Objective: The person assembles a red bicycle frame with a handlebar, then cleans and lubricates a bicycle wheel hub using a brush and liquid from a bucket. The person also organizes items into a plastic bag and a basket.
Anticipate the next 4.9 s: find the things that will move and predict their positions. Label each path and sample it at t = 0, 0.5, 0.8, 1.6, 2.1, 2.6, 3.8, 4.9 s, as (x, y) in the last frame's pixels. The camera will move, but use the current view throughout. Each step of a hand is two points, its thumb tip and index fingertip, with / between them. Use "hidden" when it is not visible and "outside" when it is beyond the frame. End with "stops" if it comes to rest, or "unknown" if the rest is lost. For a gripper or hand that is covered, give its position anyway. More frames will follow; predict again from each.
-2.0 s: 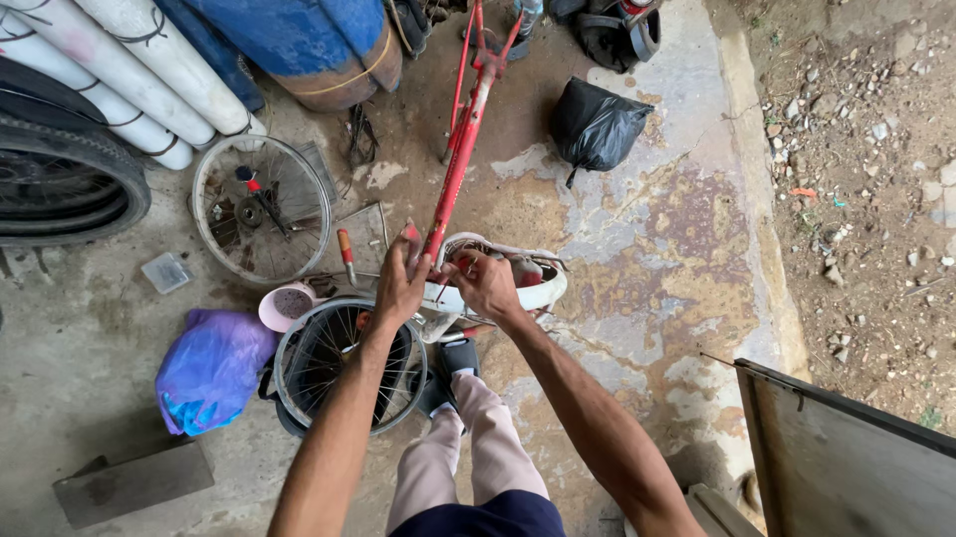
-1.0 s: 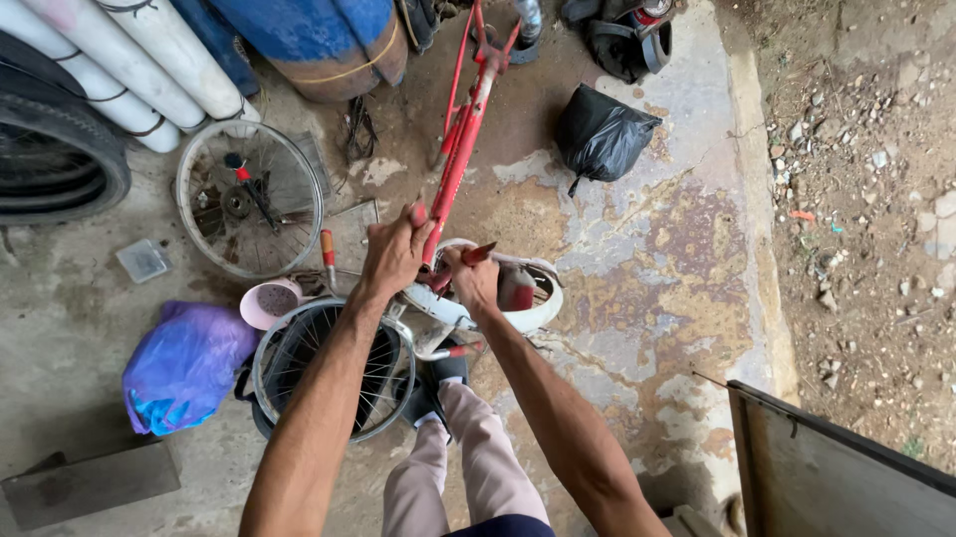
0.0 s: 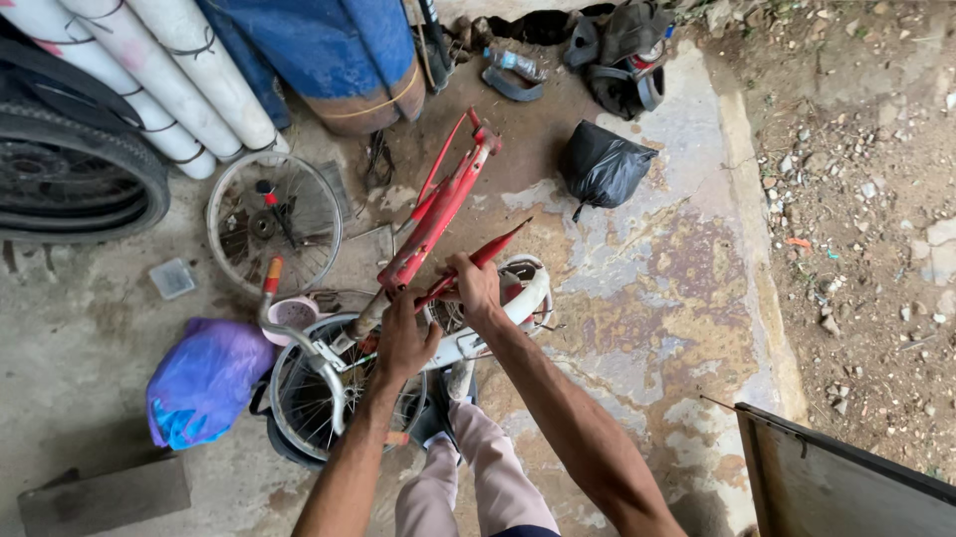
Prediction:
red bicycle frame with handlebar: (429, 231) (450, 217) (468, 204) (487, 197) (496, 237) (344, 446) outside outside
left hand: (437, 320)/(423, 292) (452, 255)/(437, 239) (467, 245)/(451, 233) (469, 225)/(455, 223) (460, 249)/(450, 248) (269, 503)/(254, 491) outside outside
right hand: (456, 256)/(447, 262) (484, 216)/(463, 218) (472, 245)/(470, 216) (449, 218)/(449, 204) (470, 237)/(482, 224) (397, 412)/(373, 391) outside outside

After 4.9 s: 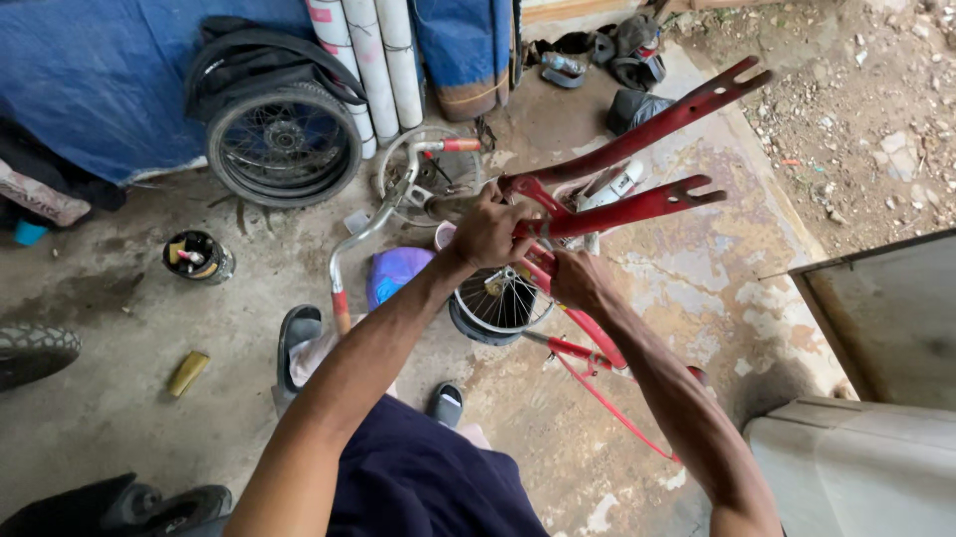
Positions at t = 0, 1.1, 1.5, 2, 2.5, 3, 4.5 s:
red bicycle frame with handlebar: (545, 268) (198, 91) (123, 67) (64, 45) outside outside outside
left hand: (532, 236)/(528, 218) (144, 41)/(138, 36) (61, 16)/(48, 11) outside outside outside outside
right hand: (547, 263)/(553, 273) (233, 108)/(238, 107) (164, 90)/(168, 87) (102, 65)/(104, 64) outside outside outside

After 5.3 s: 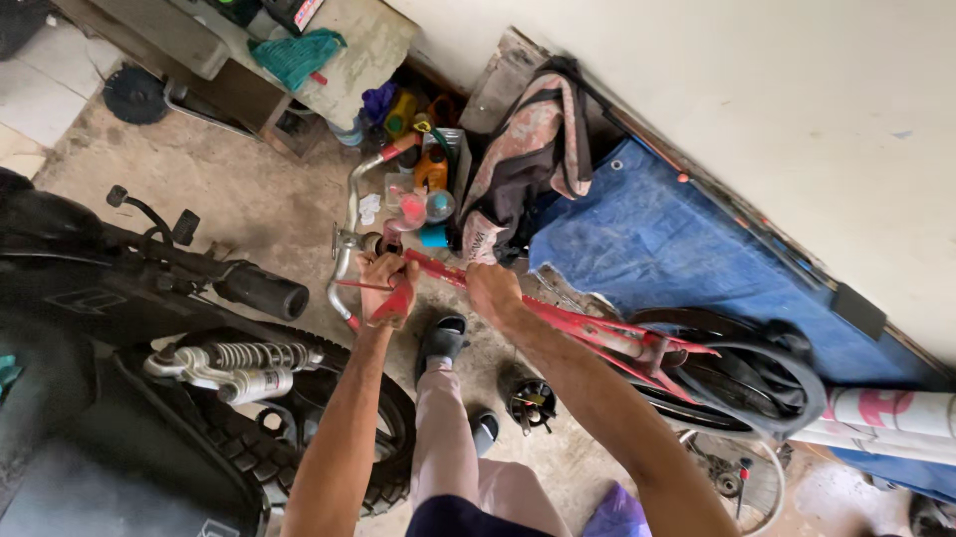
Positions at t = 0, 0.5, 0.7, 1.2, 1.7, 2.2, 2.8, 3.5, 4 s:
red bicycle frame with handlebar: (463, 280) (431, 272) (424, 268) (415, 258) (420, 246) (429, 243) (422, 253) (460, 271) (463, 274)
left hand: (414, 259)/(405, 270) (387, 255)/(378, 265) (382, 250)/(374, 258) (380, 242)/(372, 246) (377, 221)/(360, 207) (388, 217)/(371, 203) (374, 226)/(357, 209) (513, 302)/(507, 304) (518, 286)/(518, 287)
right hand: (478, 289)/(479, 280) (446, 286)/(447, 276) (437, 280)/(438, 270) (429, 272)/(430, 263) (434, 261)/(434, 255) (443, 253)/(443, 247) (433, 266)/(432, 250) (571, 349)/(584, 316) (546, 334)/(565, 300)

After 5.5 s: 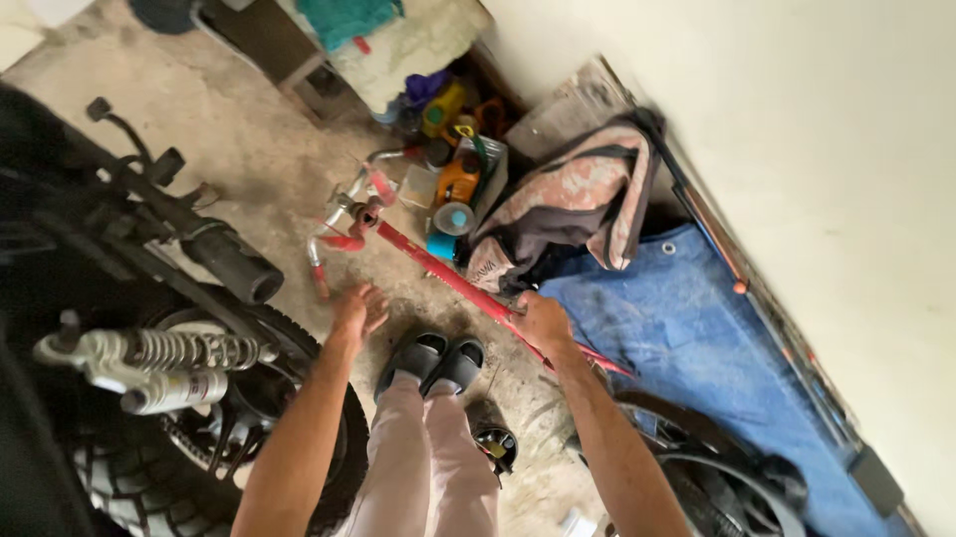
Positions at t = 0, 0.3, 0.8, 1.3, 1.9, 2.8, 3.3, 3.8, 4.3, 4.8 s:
red bicycle frame with handlebar: (456, 282) (440, 269) (431, 265) (434, 261) (429, 256) (459, 247) (466, 258) (471, 259) (479, 260) (482, 260)
left hand: (363, 283)/(373, 280) (333, 242)/(347, 246) (376, 202)/(386, 209) (396, 213)/(402, 222) (379, 212)/(389, 224) (403, 194)/(403, 218) (409, 189)/(403, 211) (419, 176)/(432, 203) (418, 186)/(409, 212) (424, 186)/(424, 208)
right hand: (509, 314)/(521, 304) (456, 282)/(467, 250) (349, 189)/(352, 198) (385, 175)/(394, 195) (363, 166)/(375, 183) (402, 126)/(408, 149) (407, 119)/(414, 142) (420, 112)/(431, 138) (429, 115)/(428, 137) (427, 105)/(435, 133)

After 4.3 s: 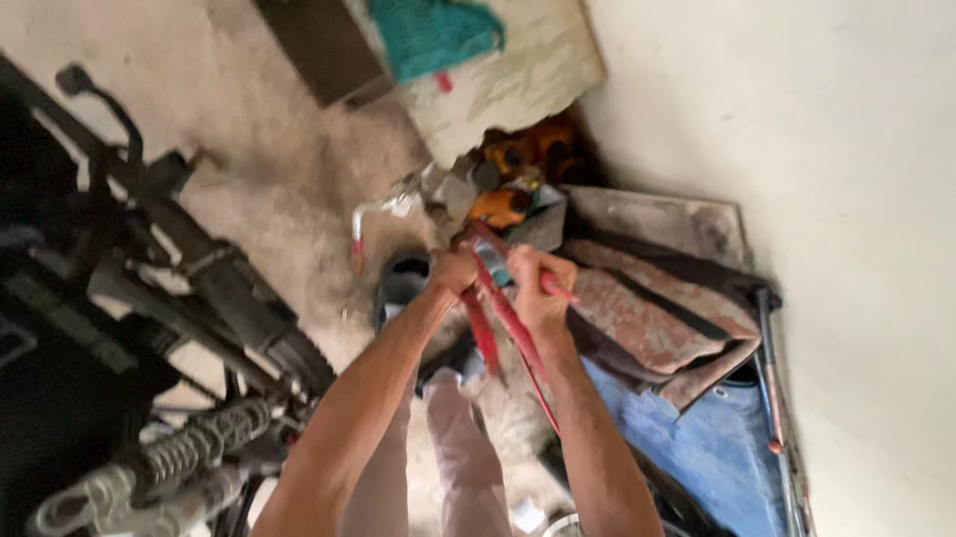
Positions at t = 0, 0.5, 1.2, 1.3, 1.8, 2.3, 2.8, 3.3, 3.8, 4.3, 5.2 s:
red bicycle frame with handlebar: (505, 313) (508, 313) (496, 296) (498, 297) (513, 315) (515, 312) (523, 321) (521, 278) stops
left hand: (465, 247)/(446, 265) (471, 246)/(463, 262) (444, 259)/(454, 271) (442, 279)/(450, 282) (510, 342)/(518, 340) (513, 327)/(498, 342) (516, 341)/(507, 349) (489, 399)/(457, 371) (519, 504)/(511, 471) outside outside
right hand: (525, 256)/(516, 277) (527, 248)/(527, 279) (546, 336)/(571, 290) (555, 352)/(584, 302) (585, 321)/(585, 302) (573, 302)/(573, 291) (577, 363)/(601, 323) (634, 495)/(647, 461) outside outside outside

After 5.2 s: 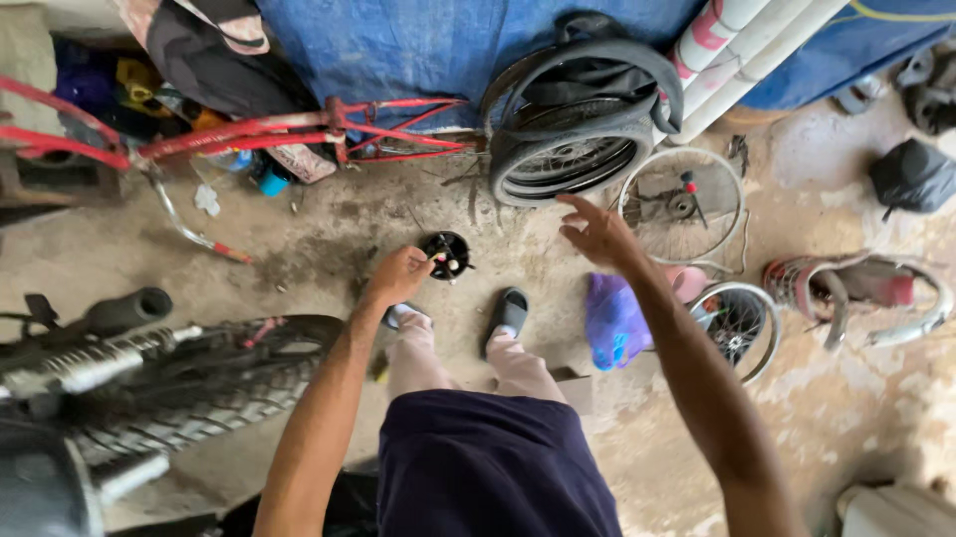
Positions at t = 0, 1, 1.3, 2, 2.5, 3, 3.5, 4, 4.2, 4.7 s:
purple plastic bag with blue contents: (617, 319) (617, 319) (617, 319) (617, 319) (617, 319) (617, 319) (611, 318) (620, 316) (641, 319) (660, 328)
left hand: (432, 262)/(422, 257) (587, 297)/(576, 288) (580, 310)/(570, 302) (648, 319)/(636, 310) (683, 357)/(670, 348) (642, 375)/(632, 371) (616, 356)/(610, 355) (609, 332)/(598, 322) (618, 311)/(595, 299) (672, 337)/(661, 326)
right hand: (562, 225)/(560, 196) (692, 348)/(701, 321) (692, 376)/(703, 354) (740, 398)/(749, 377) (750, 407)/(751, 389) (664, 380)/(666, 371) (613, 359)/(617, 353) (658, 340)/(655, 336) (672, 341)/(671, 336) (708, 357)/(706, 350)

